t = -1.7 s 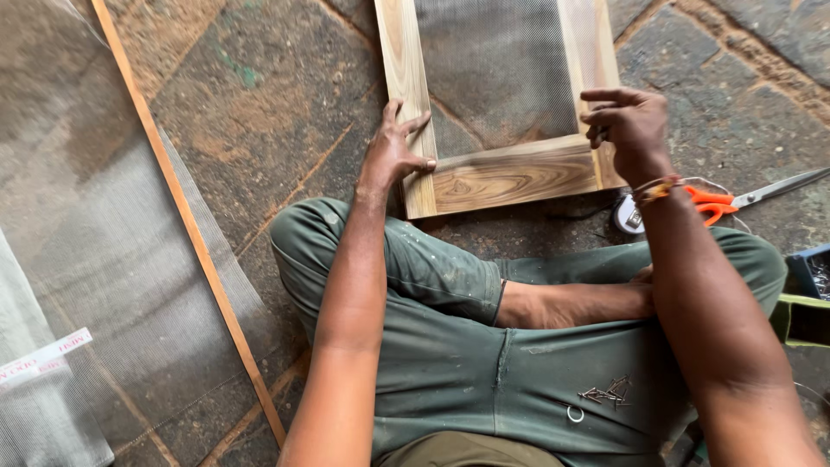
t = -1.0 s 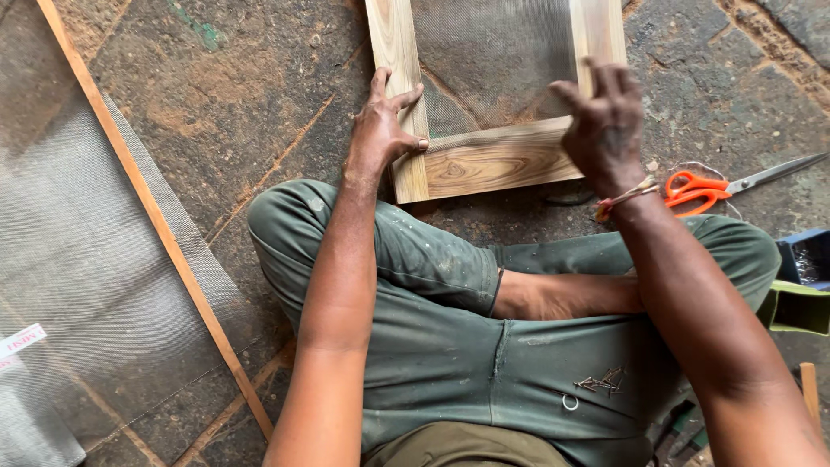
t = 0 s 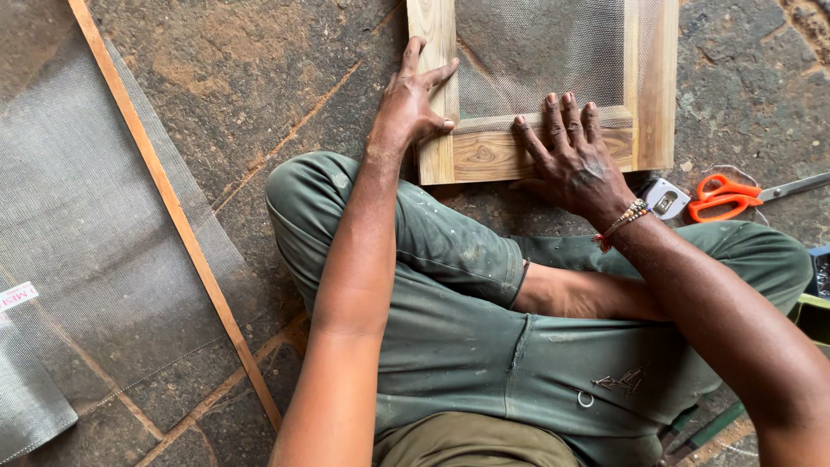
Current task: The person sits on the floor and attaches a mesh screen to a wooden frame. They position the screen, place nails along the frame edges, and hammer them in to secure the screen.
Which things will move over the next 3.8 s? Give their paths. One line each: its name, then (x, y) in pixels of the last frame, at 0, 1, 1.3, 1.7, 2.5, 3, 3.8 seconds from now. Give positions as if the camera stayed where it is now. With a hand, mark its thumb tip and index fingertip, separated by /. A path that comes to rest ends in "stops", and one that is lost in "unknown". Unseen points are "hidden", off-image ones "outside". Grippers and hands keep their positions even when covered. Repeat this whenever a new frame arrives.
cut piece of wire mesh screen: (542, 52) (540, 58) (540, 61) (539, 65) (542, 8) outside outside
left hand: (454, 133)/(455, 65) (457, 131)/(454, 65) (456, 134)/(454, 63) (457, 135)/(455, 65) (458, 128)/(459, 57) (465, 122)/(468, 46) (455, 111)/(466, 47)
right hand: (513, 188)/(519, 115) (515, 185)/(519, 115) (517, 188)/(521, 116) (514, 187)/(520, 117) (510, 176)/(530, 106) outside outside

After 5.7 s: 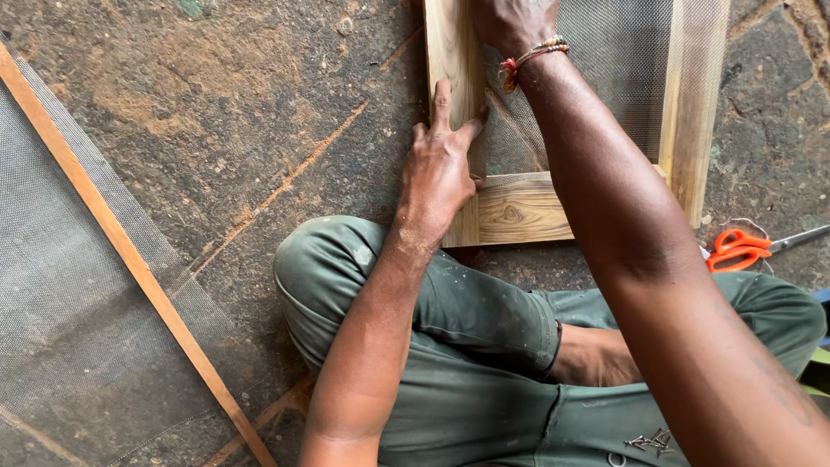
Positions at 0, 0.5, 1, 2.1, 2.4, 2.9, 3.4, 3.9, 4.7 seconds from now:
cut piece of wire mesh screen: (599, 65) (605, 68) (620, 73) (583, 93) (574, 104) (587, 94) (607, 78) (593, 67) (579, 96)
left hand: (456, 179)/(477, 123) (456, 184)/(479, 123) (466, 189)/(480, 131) (473, 207)/(485, 137) (467, 206)/(486, 134) (468, 199)/(487, 131) (480, 181)/(501, 111) (471, 179)/(491, 110) (473, 168)/(483, 100)

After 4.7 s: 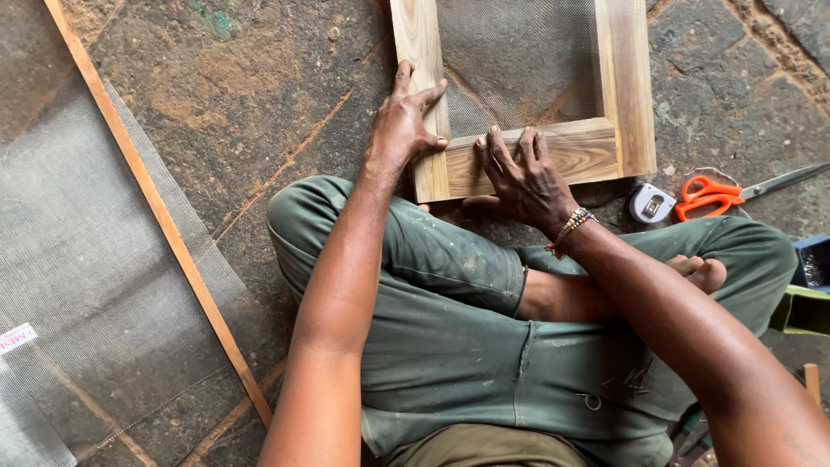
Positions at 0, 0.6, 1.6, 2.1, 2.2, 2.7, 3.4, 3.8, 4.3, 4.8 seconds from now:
cut piece of wire mesh screen: (519, 58) (537, 45) (558, 47) (557, 54) (559, 56) (545, 76) (545, 67) (542, 71) (539, 76) (549, 69)
left hand: (446, 145)/(443, 83) (456, 150)/(459, 81) (531, 134)/(549, 79) (492, 89)/(454, 60) (491, 92)/(470, 71) (476, 140)/(458, 108) (484, 105)/(461, 65) (491, 98)/(460, 46) (538, 161)/(540, 136) (538, 206)/(549, 127)
right hand: (467, 205)/(483, 138) (557, 160)/(561, 118) (613, 134)/(625, 108) (626, 132)/(637, 112) (631, 131)/(636, 125) (630, 155)/(625, 128) (611, 149)/(620, 117) (609, 142)/(607, 125) (606, 144)/(594, 130) (565, 202)/(580, 132)

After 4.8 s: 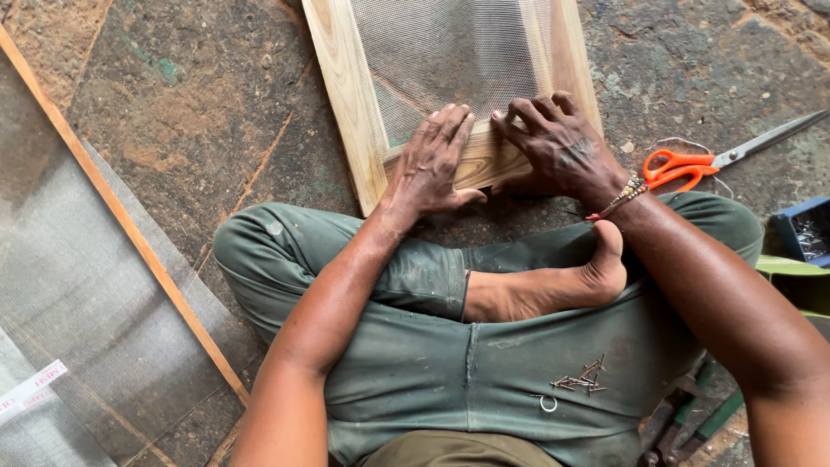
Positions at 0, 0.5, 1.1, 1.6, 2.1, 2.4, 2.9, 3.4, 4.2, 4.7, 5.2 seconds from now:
cut piece of wire mesh screen: (447, 54) (433, 19) (447, 19) (455, 34) (456, 47) (462, 51) (462, 59) (453, 53) (447, 49) (446, 53) (449, 57)
left hand: (481, 198)/(468, 115) (480, 193)/(473, 122) (487, 190)/(482, 121) (487, 191)/(467, 116) (488, 188)/(472, 114) (489, 189)/(473, 112) (489, 188)/(472, 109) (491, 195)/(487, 124) (504, 176)/(520, 88) (502, 167)/(519, 92) (506, 165)/(507, 82)
right hand: (502, 190)/(498, 113) (513, 186)/(508, 107) (519, 186)/(518, 117) (524, 188)/(513, 109) (523, 180)/(510, 114) (518, 183)/(500, 120) (515, 181)/(497, 139) (518, 184)/(523, 89) (553, 102)/(543, 70) (557, 84)/(546, 66) (555, 83)/(546, 67)

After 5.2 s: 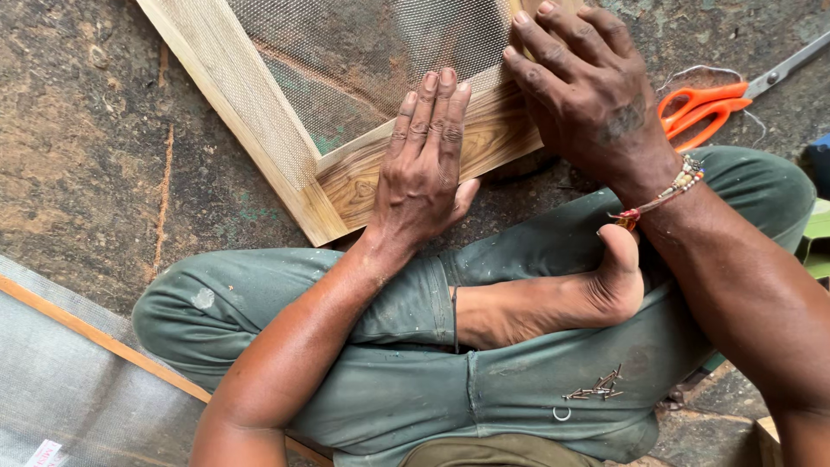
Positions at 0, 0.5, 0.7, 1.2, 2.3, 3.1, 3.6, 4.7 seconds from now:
cut piece of wire mesh screen: (370, 54) (402, 42) (383, 62) (385, 61) (368, 1) (358, 1) outside (376, 27)
left hand: (474, 177)/(458, 87) (437, 117)/(378, 64) (320, 73)/(185, 43) (329, 110)/(286, 96) (506, 152)/(472, 57) (512, 162)/(483, 67) (500, 160)/(488, 76) (503, 190)/(494, 115)
right hand: (527, 76)/(513, 54) (533, 83)/(518, 60) (536, 83)/(521, 63) (536, 79)/(519, 60) (548, 63)/(533, 42) (546, 56)/(532, 37) (543, 50)/(541, 32) (544, 136)/(542, 101)

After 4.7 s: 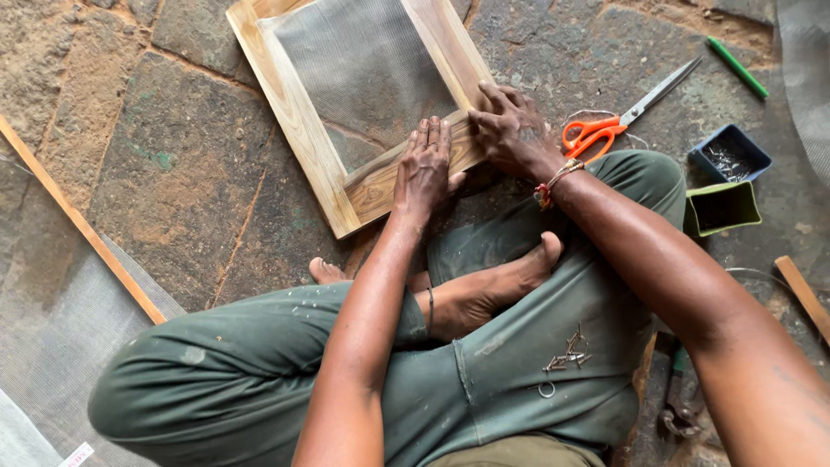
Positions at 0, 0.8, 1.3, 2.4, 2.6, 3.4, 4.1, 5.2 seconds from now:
cut piece of wire mesh screen: (363, 75) (360, 43) (359, 48) (358, 46) (345, 15) (359, 12) (359, 44) (355, 64)
left hand: (463, 177)/(442, 120) (450, 163)/(435, 100) (445, 139)/(430, 77) (456, 130)/(435, 66) (459, 130)/(443, 67) (468, 138)/(451, 75) stops
right hand: (480, 131)/(473, 110) (481, 98)/(482, 79) (454, 77)/(451, 64) (456, 72)/(453, 60) (460, 71)/(453, 58) (759, 118)/(771, 107) (760, 120)/(766, 113) (599, 257)/(593, 246)

